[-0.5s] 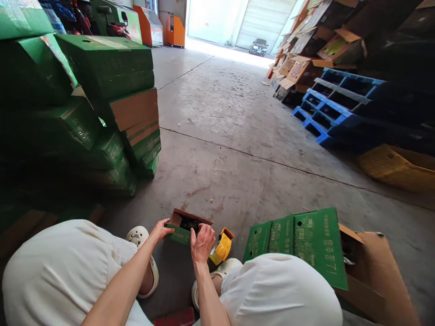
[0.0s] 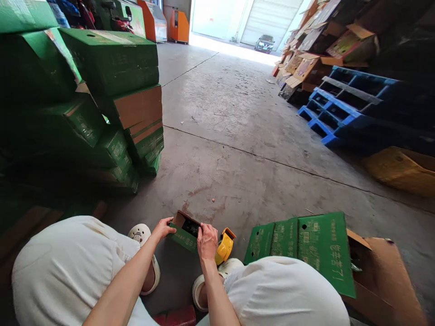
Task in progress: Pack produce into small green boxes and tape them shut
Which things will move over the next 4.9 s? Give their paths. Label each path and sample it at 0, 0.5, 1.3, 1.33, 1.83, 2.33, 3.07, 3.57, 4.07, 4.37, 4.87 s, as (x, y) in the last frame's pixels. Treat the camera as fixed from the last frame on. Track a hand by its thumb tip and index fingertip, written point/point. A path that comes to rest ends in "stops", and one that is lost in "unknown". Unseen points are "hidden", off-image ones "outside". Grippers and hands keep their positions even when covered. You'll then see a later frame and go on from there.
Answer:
small green cardboard box: (188, 232) (189, 232) (190, 233) (190, 233) (191, 234) (189, 234) (188, 234) (190, 235) (189, 226) (189, 224) (197, 205)
yellow tape dispenser: (224, 246) (224, 246) (224, 246) (224, 246) (224, 246) (224, 246) (224, 246) (223, 231) (221, 213) (190, 191) (205, 184)
left hand: (175, 231)/(174, 217) (174, 229)/(175, 211) (183, 248)/(196, 223) (183, 247)/(196, 223) (181, 248)/(197, 223) (183, 248)/(197, 223) (182, 249)/(197, 224) (183, 249)/(197, 223) (184, 241)/(195, 214) (184, 236)/(196, 211) (194, 216)/(203, 196)
right hand: (202, 228)/(199, 226) (197, 240)/(192, 236) (191, 241)/(194, 230) (190, 242)/(193, 230) (202, 240)/(212, 234) (195, 244)/(206, 234) (194, 248)/(196, 226) unknown

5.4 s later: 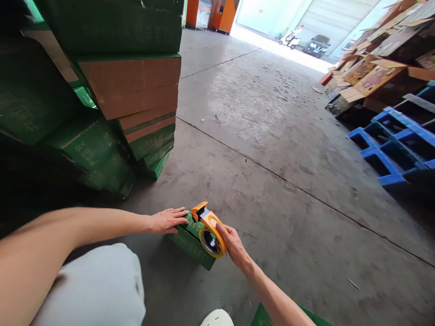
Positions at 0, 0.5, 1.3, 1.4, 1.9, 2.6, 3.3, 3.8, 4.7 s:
small green cardboard box: (192, 240) (189, 240) (190, 241) (189, 241) (190, 241) (191, 241) (184, 236) stops
yellow tape dispenser: (210, 231) (203, 233) (204, 231) (205, 232) (205, 232) (195, 232) (190, 231) (188, 231) (195, 239)
left hand: (174, 233)/(188, 224) (180, 236)/(185, 224) (176, 251)/(188, 225) (176, 249)/(187, 226) (176, 248)/(185, 229) (176, 246)/(188, 228) (178, 215)/(182, 218) (180, 213)/(178, 215) (164, 205)/(161, 207)
right hand: (215, 223)/(210, 232) (206, 230)/(204, 239) (206, 228)/(206, 238) (207, 228)/(207, 238) (207, 228)/(205, 237) (196, 230)/(201, 242) (190, 229)/(195, 238) (186, 227)/(198, 237) (193, 234)/(207, 245)

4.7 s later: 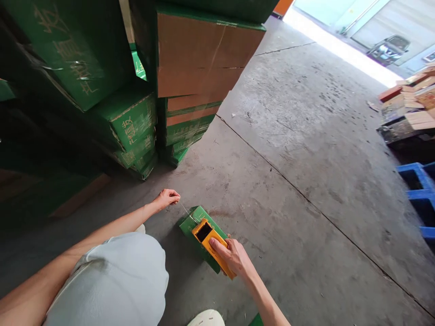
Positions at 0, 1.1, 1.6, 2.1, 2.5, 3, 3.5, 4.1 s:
small green cardboard box: (202, 238) (207, 241) (207, 240) (209, 243) (211, 246) (193, 242) (191, 244) (186, 238)
yellow tape dispenser: (213, 246) (213, 246) (230, 264) (226, 262) (222, 266) (209, 268) (231, 292) (233, 297)
left hand: (183, 198)/(179, 199) (183, 243)/(209, 214) (186, 242)/(207, 220) (191, 246)/(212, 223) (193, 250)/(214, 231) (177, 249)/(200, 227) (175, 249)/(199, 228) (187, 266)/(214, 244)
right hand: (210, 238)/(223, 254) (210, 237)/(221, 251) (227, 256)/(240, 273) (220, 251)/(229, 266) (217, 256)/(226, 271) (209, 260)/(217, 274) (223, 281)/(235, 293) (225, 289)/(238, 307)

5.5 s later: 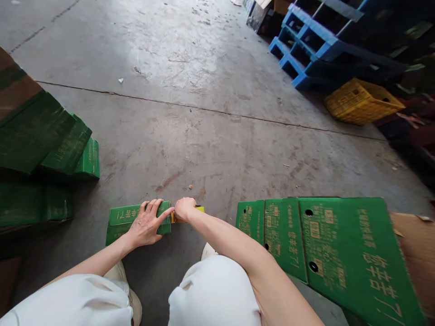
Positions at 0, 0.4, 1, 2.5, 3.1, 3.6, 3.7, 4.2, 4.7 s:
small green cardboard box: (139, 223) (135, 222) (143, 214) (155, 222) (155, 222) (158, 222) (157, 223) (144, 219) (136, 215)
yellow tape dispenser: (185, 215) (187, 213) (191, 210) (173, 224) (195, 232) (192, 231) (191, 232) (173, 228) (160, 225)
left hand: (159, 230)/(173, 208) (158, 228)/(170, 204) (139, 229)/(149, 201) (142, 206)/(140, 209) (134, 208)/(134, 207) (145, 211)/(137, 197) (140, 213)/(142, 203) (151, 232)/(141, 197) (142, 224)/(129, 196)

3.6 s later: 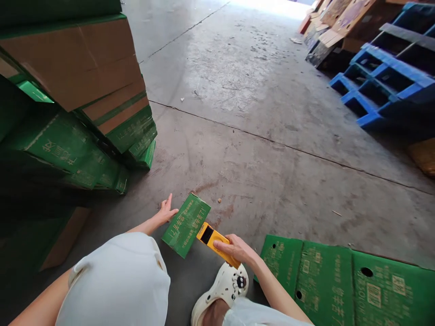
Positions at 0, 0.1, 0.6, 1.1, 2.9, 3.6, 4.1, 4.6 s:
small green cardboard box: (186, 225) (186, 226) (179, 217) (173, 211) (164, 198) (164, 191) (172, 200) (171, 200)
yellow tape dispenser: (217, 244) (216, 246) (202, 234) (193, 227) (185, 212) (167, 205) (204, 246) (209, 249)
left hand: (177, 211)/(172, 197) (173, 210)/(175, 203) (179, 231)/(178, 197) (174, 221)/(169, 193) (155, 209)/(156, 184) (157, 208)/(153, 181) (168, 218)/(163, 186) (168, 219)/(166, 187)
right hand: (213, 243)/(223, 251) (213, 243)/(224, 251) (199, 232)/(208, 240) (190, 227)/(197, 235) (179, 210)/(186, 219) (165, 202)/(171, 213) (203, 242)/(208, 254) (210, 248)/(213, 257)

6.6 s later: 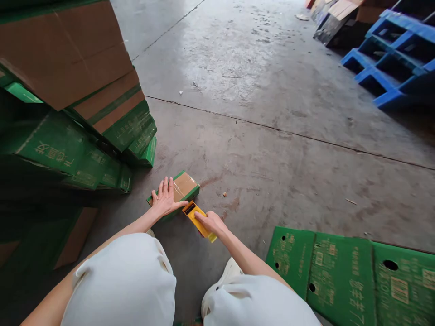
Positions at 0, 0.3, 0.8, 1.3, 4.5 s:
yellow tape dispenser: hidden (197, 218) (204, 220) (212, 222) hidden
left hand: (186, 201)/(172, 178) (185, 193)/(171, 179) (173, 181)/(172, 187) (184, 210)/(184, 180) unknown

